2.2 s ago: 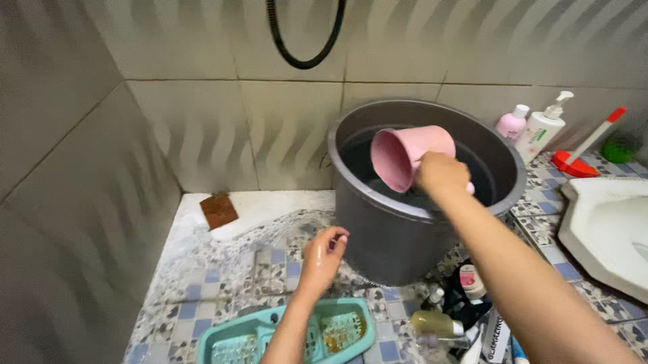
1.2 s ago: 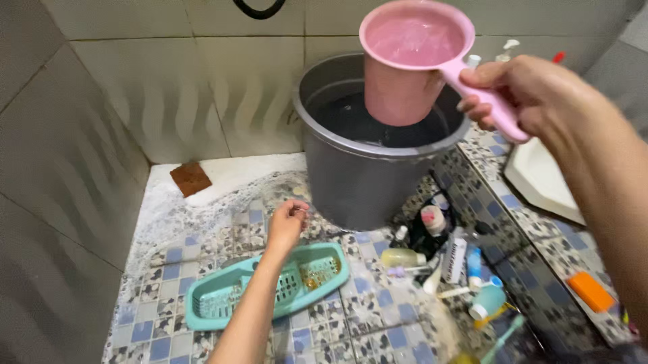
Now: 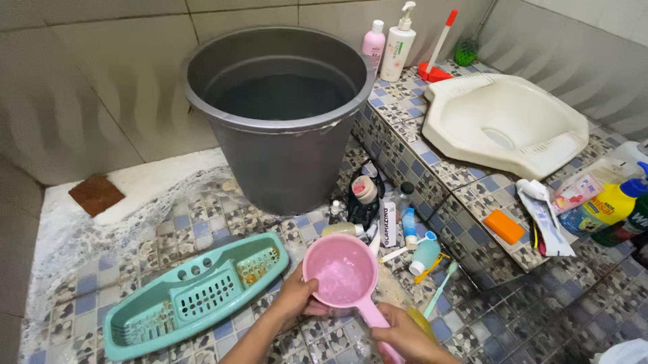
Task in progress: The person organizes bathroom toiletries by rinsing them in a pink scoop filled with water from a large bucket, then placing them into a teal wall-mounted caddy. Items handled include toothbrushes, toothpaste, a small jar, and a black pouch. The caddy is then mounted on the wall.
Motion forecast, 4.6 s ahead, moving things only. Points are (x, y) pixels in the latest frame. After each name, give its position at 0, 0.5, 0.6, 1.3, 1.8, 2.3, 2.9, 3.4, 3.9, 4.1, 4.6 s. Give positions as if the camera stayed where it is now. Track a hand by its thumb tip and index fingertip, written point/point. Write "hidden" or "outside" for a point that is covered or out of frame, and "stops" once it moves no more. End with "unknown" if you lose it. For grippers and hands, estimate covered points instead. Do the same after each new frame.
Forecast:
mint green toothbrush: (440, 290) (440, 290) (440, 290) (440, 290) (440, 290) (437, 299) (393, 267) (274, 334) (280, 352) (279, 333) (269, 323)
left hand: (315, 286)/(311, 258) (296, 286)/(304, 289) (298, 288)/(302, 288) (309, 319)/(312, 324) (377, 278)/(382, 280) (405, 285)/(412, 288) (389, 235)/(391, 237) (279, 280)/(298, 298) (295, 310)/(309, 312) (298, 304)/(308, 301) (286, 302)/(299, 292)
right hand: (371, 337)/(370, 327) (332, 280)/(327, 281) (325, 280)/(322, 281) (329, 263)/(327, 269) (418, 262)/(410, 260) (429, 298)/(442, 303) (384, 258)/(383, 259) (351, 267)/(346, 268) (300, 291)/(287, 292) (332, 255)/(325, 257) (310, 257)/(303, 269)

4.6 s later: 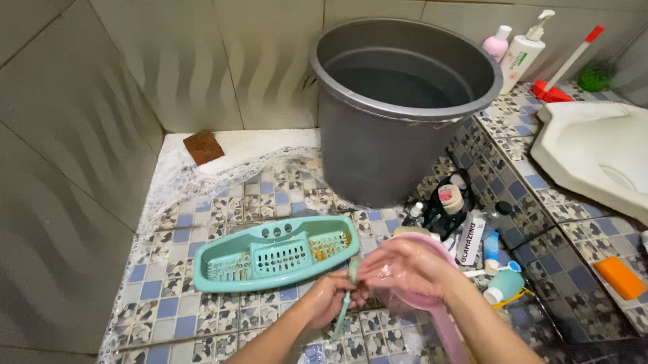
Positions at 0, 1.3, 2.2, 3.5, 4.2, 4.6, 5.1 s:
mint green toothbrush: (346, 297) (261, 208) (267, 223) (275, 232) stops
left hand: (356, 284)/(369, 279) (253, 244)/(259, 227) (272, 240)/(269, 219) (400, 255)/(411, 245) (451, 236)/(455, 232) (440, 258)/(430, 257) (486, 271)/(484, 267)
right hand: (387, 248)/(377, 258) (272, 206)/(271, 188) (276, 233)/(265, 207) (408, 253)/(402, 253) (503, 266)/(495, 265) (463, 275)/(457, 272) (503, 270)/(495, 265)

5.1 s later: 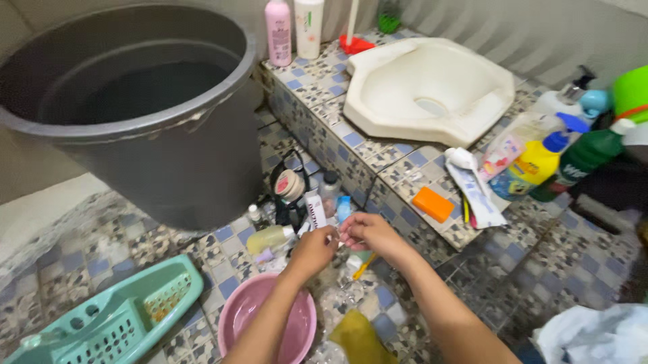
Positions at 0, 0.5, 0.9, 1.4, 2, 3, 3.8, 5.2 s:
black and yellow toothbrush: (466, 209) (466, 209) (466, 209) (466, 209) (475, 171) (158, 205) (80, 277) (57, 315)
flattened white and blue toothpaste tube: (479, 197) (479, 197) (461, 185) (446, 186) (443, 185) (436, 189) stops
white Pepsodent toothpaste tube: (463, 164) (463, 164) (448, 163) (443, 164) stops
left hand: (336, 240)/(336, 235) (431, 190)/(435, 178) (454, 196)/(456, 175) (437, 181)/(433, 163) (428, 182)/(437, 176) (180, 208)/(187, 212) (90, 306)/(96, 292) (227, 219)/(234, 209)
right hand: (350, 231)/(343, 229) (474, 188)/(478, 176) (467, 197)/(459, 179) (466, 192)/(461, 180) (463, 184)/(469, 194) (208, 215)/(198, 211) (88, 284)/(90, 281) (252, 209)/(243, 209)

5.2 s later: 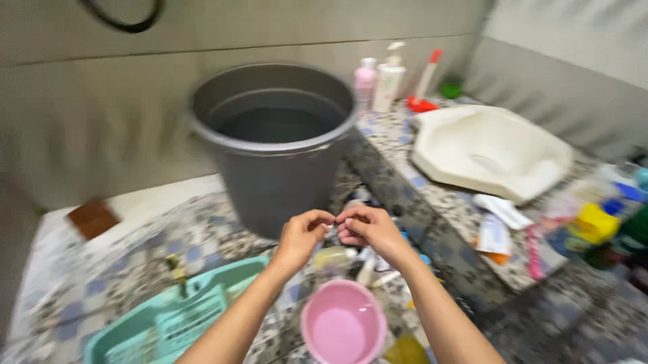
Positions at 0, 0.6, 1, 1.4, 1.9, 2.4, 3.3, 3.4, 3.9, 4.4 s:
pink toothbrush: (533, 253) (537, 243) (532, 251) (532, 213) (369, 202) (240, 249) (201, 266) (200, 266) (211, 265) (212, 267)
left hand: (325, 227)/(331, 220) (479, 243)/(486, 241) (508, 259)/(513, 256) (508, 216)/(511, 224) (367, 205)/(368, 205) (229, 248)/(232, 239) (209, 264)/(215, 249) (213, 265)/(214, 246) (203, 265)/(208, 246) (209, 278)/(210, 257)
right hand: (348, 221)/(340, 220) (526, 243)/(528, 247) (521, 266)/(541, 271) (524, 232)/(526, 238) (379, 203)/(377, 204) (251, 230)/(251, 233) (211, 264)/(209, 260) (214, 261)/(209, 258) (217, 253)/(222, 252) (217, 257)/(222, 258)

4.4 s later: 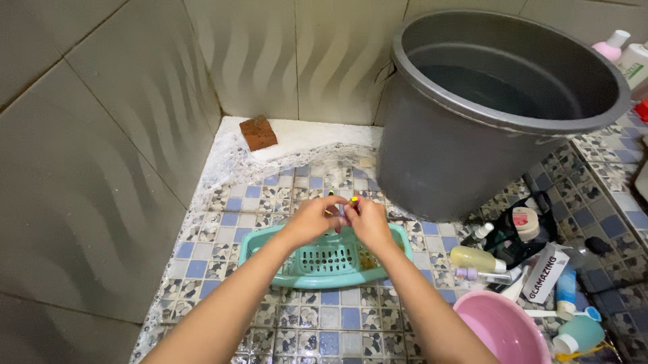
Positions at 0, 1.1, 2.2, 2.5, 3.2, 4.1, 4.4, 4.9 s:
left hand: (342, 225)/(346, 206) (335, 217)/(332, 213) (337, 215)/(332, 211) (333, 201)/(330, 201) (424, 203)/(420, 203) (455, 259)/(458, 255) (464, 257)/(468, 253) (475, 255)/(482, 251)
right hand: (347, 207)/(350, 209) (372, 216)/(368, 219) (349, 212)/(349, 202) (367, 205)/(362, 203) (473, 212)/(456, 220) (510, 282)/(506, 274) (521, 260)/(521, 241) (506, 255)/(504, 257)

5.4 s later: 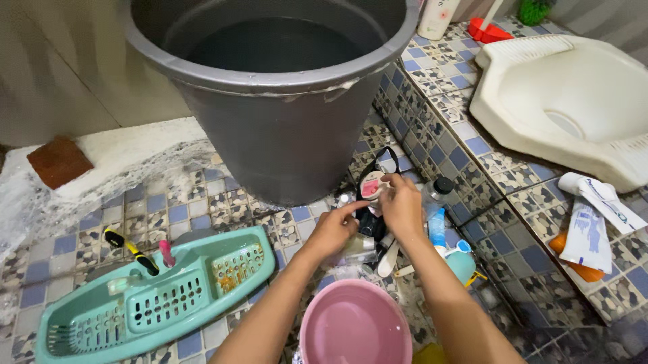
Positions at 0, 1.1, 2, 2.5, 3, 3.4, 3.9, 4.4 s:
small jar with pink label: (374, 186) (366, 214) (392, 272) (390, 291) stops
black mesh pouch: (371, 217) (362, 242) (355, 230) (349, 236) (348, 239) (346, 241) (338, 224) (317, 236)
left hand: (352, 226)/(364, 207) (352, 251)/(347, 240) (336, 245)/(329, 231) (329, 244)/(337, 222) (340, 225)/(317, 198) (329, 220)/(331, 208) (316, 221)/(322, 202) (293, 211)/(302, 200)
right hand: (383, 194)/(385, 180) (367, 210)/(387, 194) (396, 246)/(392, 234) (362, 239)/(363, 237) (363, 234)/(356, 226) (342, 228)/(342, 228) (326, 213)/(322, 216) (310, 211)/(307, 213)

